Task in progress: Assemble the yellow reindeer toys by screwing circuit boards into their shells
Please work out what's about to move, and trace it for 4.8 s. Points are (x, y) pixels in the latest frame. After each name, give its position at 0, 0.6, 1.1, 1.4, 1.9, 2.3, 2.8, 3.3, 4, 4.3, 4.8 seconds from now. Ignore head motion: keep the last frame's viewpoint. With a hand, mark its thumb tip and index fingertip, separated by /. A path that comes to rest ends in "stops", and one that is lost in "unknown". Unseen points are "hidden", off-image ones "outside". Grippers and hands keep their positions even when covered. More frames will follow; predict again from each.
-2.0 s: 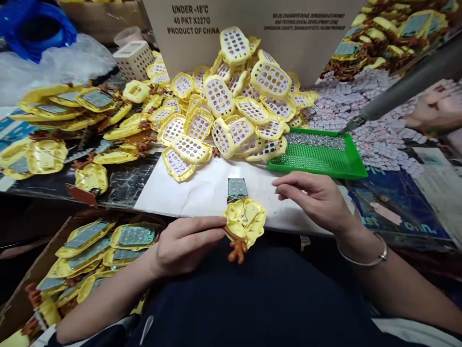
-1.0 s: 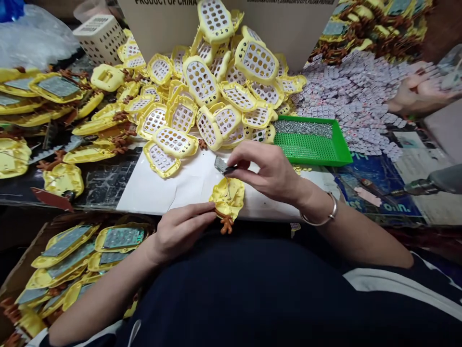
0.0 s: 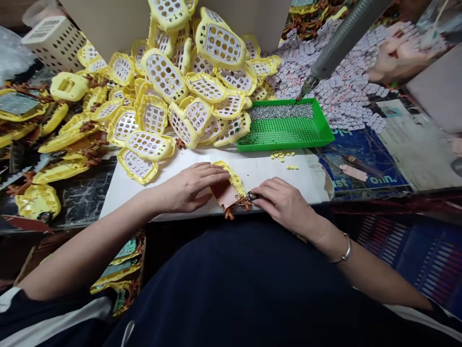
yellow reindeer back shell with antlers: (228, 183) (220, 189) (219, 186) (217, 186) (213, 186) (210, 187) (226, 181) (223, 177) (227, 179) (230, 181) (224, 177)
circuit board: (223, 192) (217, 189) (208, 181) (208, 181) (208, 180) (210, 180) (254, 157) (250, 154) (246, 163) (246, 173) (232, 179)
left hand: (208, 192)/(233, 179) (211, 199)/(217, 174) (206, 191)/(200, 164) (207, 191)/(200, 164) (209, 191)/(198, 161) (216, 192)/(203, 153) (245, 191)/(234, 175) (241, 182)/(231, 183) (235, 188)/(230, 187) (233, 184)/(229, 189) (231, 191)/(229, 190)
right hand: (252, 198)/(249, 195) (256, 180)/(254, 181) (238, 182)/(234, 183) (237, 182)/(237, 185) (237, 181)/(238, 186) (223, 180)/(222, 181) (251, 160)/(253, 167) (250, 159)/(252, 167) (242, 164)/(251, 173) (244, 173)/(243, 177) (235, 176)/(237, 180)

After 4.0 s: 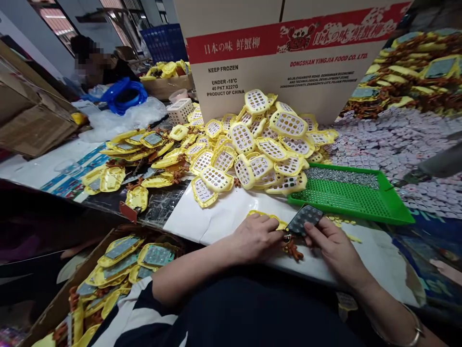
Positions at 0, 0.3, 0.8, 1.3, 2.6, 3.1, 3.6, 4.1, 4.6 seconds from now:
circuit board: (305, 221) (303, 230) (289, 231) (282, 223) (282, 218) (282, 216) (282, 215) (278, 219) (272, 221)
left hand: (283, 239)/(276, 237) (281, 235)/(273, 237) (277, 241)/(273, 239) (279, 249)/(276, 237) (273, 244)/(275, 236) (270, 245)/(277, 238) (269, 245)/(277, 238) (270, 244)/(276, 239) (265, 245)/(277, 239)
right hand: (299, 219)/(303, 231) (298, 228)/(294, 231) (288, 228)/(287, 232) (282, 221)/(278, 219) (285, 220)/(285, 222) (285, 217)/(287, 220) (284, 216)/(287, 219) (282, 220)/(281, 222) (275, 221)/(268, 217)

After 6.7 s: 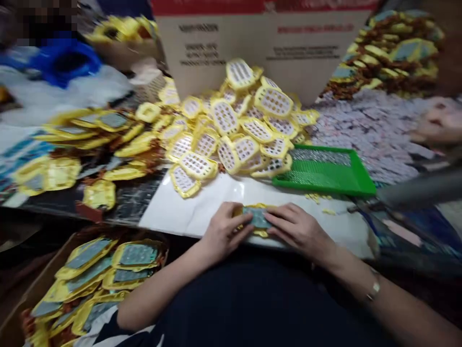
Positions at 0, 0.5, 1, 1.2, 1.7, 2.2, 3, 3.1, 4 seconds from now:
yellow reindeer back shell with antlers: (256, 221) (270, 219) (273, 220) (284, 218) (286, 216) (282, 217) stops
circuit board: (256, 218) (269, 220) (274, 220) (284, 217) (286, 216) (282, 217) stops
grey electric screwdriver: (426, 189) (426, 189) (426, 189) outside (439, 149) (437, 142) outside outside (374, 171)
left hand: (252, 227)/(254, 218) (263, 228)/(270, 219) (265, 226)/(273, 219) (273, 224)/(282, 218) (277, 223)/(286, 217) (275, 224)/(284, 216) stops
right hand: (269, 228)/(263, 218) (281, 229)/(273, 222) outside (442, 126)/(449, 100) (411, 133)/(427, 124) (413, 132)/(412, 136) (395, 132)/(377, 133) (399, 134)/(380, 137) (351, 151)/(349, 164)

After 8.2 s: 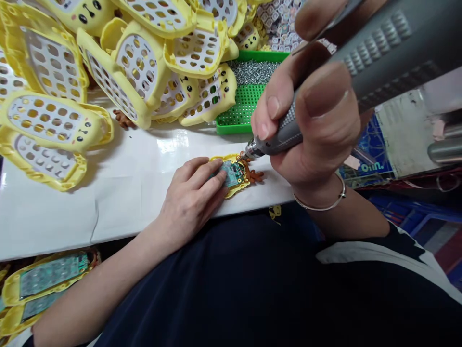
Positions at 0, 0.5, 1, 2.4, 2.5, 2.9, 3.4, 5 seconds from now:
yellow reindeer back shell with antlers: (229, 175) (229, 175) (229, 176) (218, 182) (215, 181) (210, 182) (211, 182) (207, 182)
circuit board: (229, 174) (229, 174) (229, 175) (218, 179) (216, 178) (207, 178) stops
left hand: (224, 189)/(229, 176) (225, 188)/(229, 177) (223, 188)/(231, 177) (213, 206)/(200, 157) (208, 204)/(189, 155) (208, 203)/(193, 161) (208, 204)/(198, 179) (205, 202)/(197, 177)

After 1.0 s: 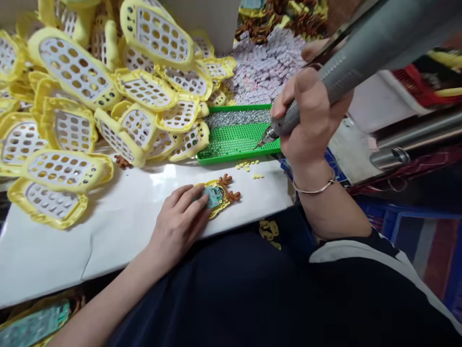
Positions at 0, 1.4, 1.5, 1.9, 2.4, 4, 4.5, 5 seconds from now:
yellow reindeer back shell with antlers: (212, 198) (199, 205) (196, 205) (191, 207) (192, 207) (188, 208) (193, 207) (197, 207)
circuit board: (212, 197) (199, 203) (197, 203) (188, 205) (191, 204) (188, 206) (192, 205) (198, 204)
grey electric screwdriver: (361, 56) (264, 141) (258, 147) (165, 206) (178, 195) (167, 207) hidden (345, 71)
left hand: (206, 208)/(212, 198) (199, 225)/(184, 184) (194, 223)/(175, 184) (194, 222)/(179, 188) (193, 223)/(184, 202) (191, 222)/(183, 201) (192, 223)/(180, 196) (196, 227)/(183, 193)

